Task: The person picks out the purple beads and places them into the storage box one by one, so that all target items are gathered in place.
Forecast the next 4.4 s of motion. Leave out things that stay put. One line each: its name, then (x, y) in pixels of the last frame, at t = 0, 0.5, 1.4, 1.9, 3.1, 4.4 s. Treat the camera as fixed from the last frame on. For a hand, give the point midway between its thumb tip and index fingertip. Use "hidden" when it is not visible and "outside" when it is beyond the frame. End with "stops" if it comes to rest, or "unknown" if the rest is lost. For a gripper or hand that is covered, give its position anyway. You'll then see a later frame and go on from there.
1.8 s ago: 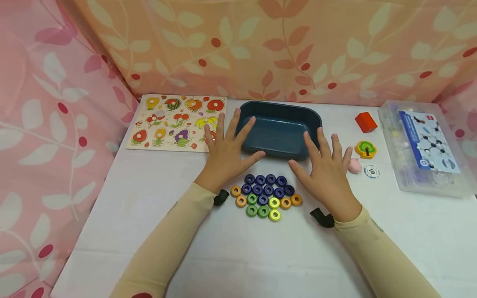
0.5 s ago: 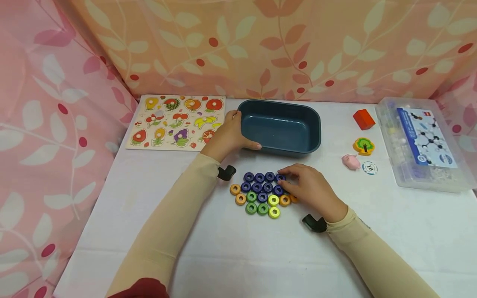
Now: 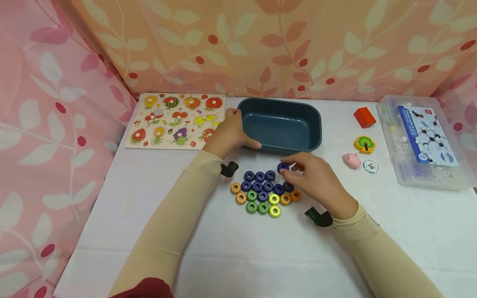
purple ring bead: (283, 168) (269, 106) (260, 119) stops
purple ring bead: (270, 175) (270, 175) (270, 175) (270, 175) (271, 114) (271, 118)
right hand: (281, 167) (266, 105) (273, 116) (269, 175) (270, 111) (285, 186)

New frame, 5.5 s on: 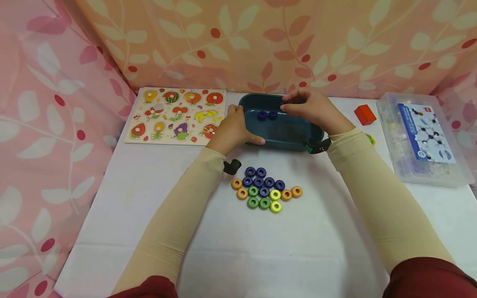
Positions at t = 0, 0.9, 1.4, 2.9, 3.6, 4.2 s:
purple ring bead: (285, 105) (284, 115) stops
purple ring bead: (279, 185) (279, 185) (279, 184) (293, 114) (291, 119) (291, 119)
right hand: (281, 105) (286, 113) (278, 180) (290, 111) (264, 167) (258, 171)

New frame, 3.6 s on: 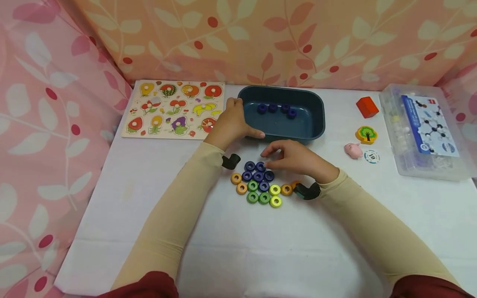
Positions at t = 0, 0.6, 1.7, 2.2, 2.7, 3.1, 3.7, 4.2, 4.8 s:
purple ring bead: (261, 166) (262, 165) (254, 96) (251, 103) (247, 110) stops
purple ring bead: (269, 175) (269, 175) (269, 175) (269, 175) (269, 176) (271, 173) (275, 137) (250, 108) (251, 117)
right hand: (264, 162) (258, 166) (250, 96) (258, 100) (268, 172) (267, 176) (270, 140) (254, 109) (261, 144)

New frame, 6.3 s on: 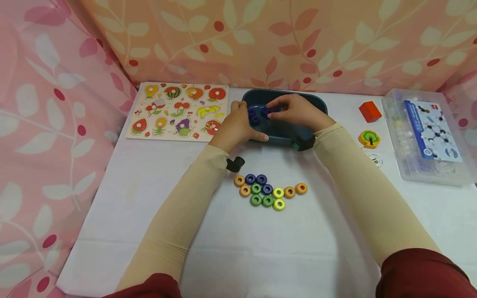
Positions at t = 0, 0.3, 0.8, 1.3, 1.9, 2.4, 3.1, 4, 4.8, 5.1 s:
purple ring bead: (262, 180) (262, 180) (262, 180) (262, 178) (275, 111) (267, 123) stops
purple ring bead: (250, 179) (250, 179) (250, 179) (250, 179) (250, 179) (250, 179) (250, 178) (284, 106) (284, 126) (284, 126)
right hand: (267, 112) (268, 113) (266, 161) (258, 181) (272, 116) (273, 110) (247, 181) (280, 108) (277, 139) (264, 188)

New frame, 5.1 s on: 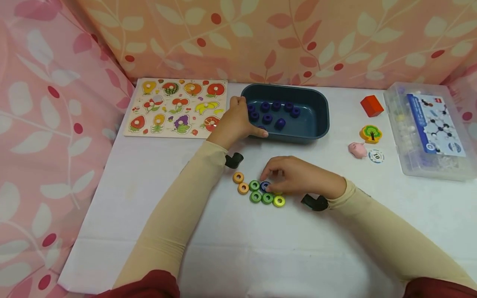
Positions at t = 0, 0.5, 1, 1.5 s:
purple ring bead: (265, 185) (265, 183) (267, 179) (289, 100)
right hand: (264, 186) (261, 186) (262, 184) (281, 106)

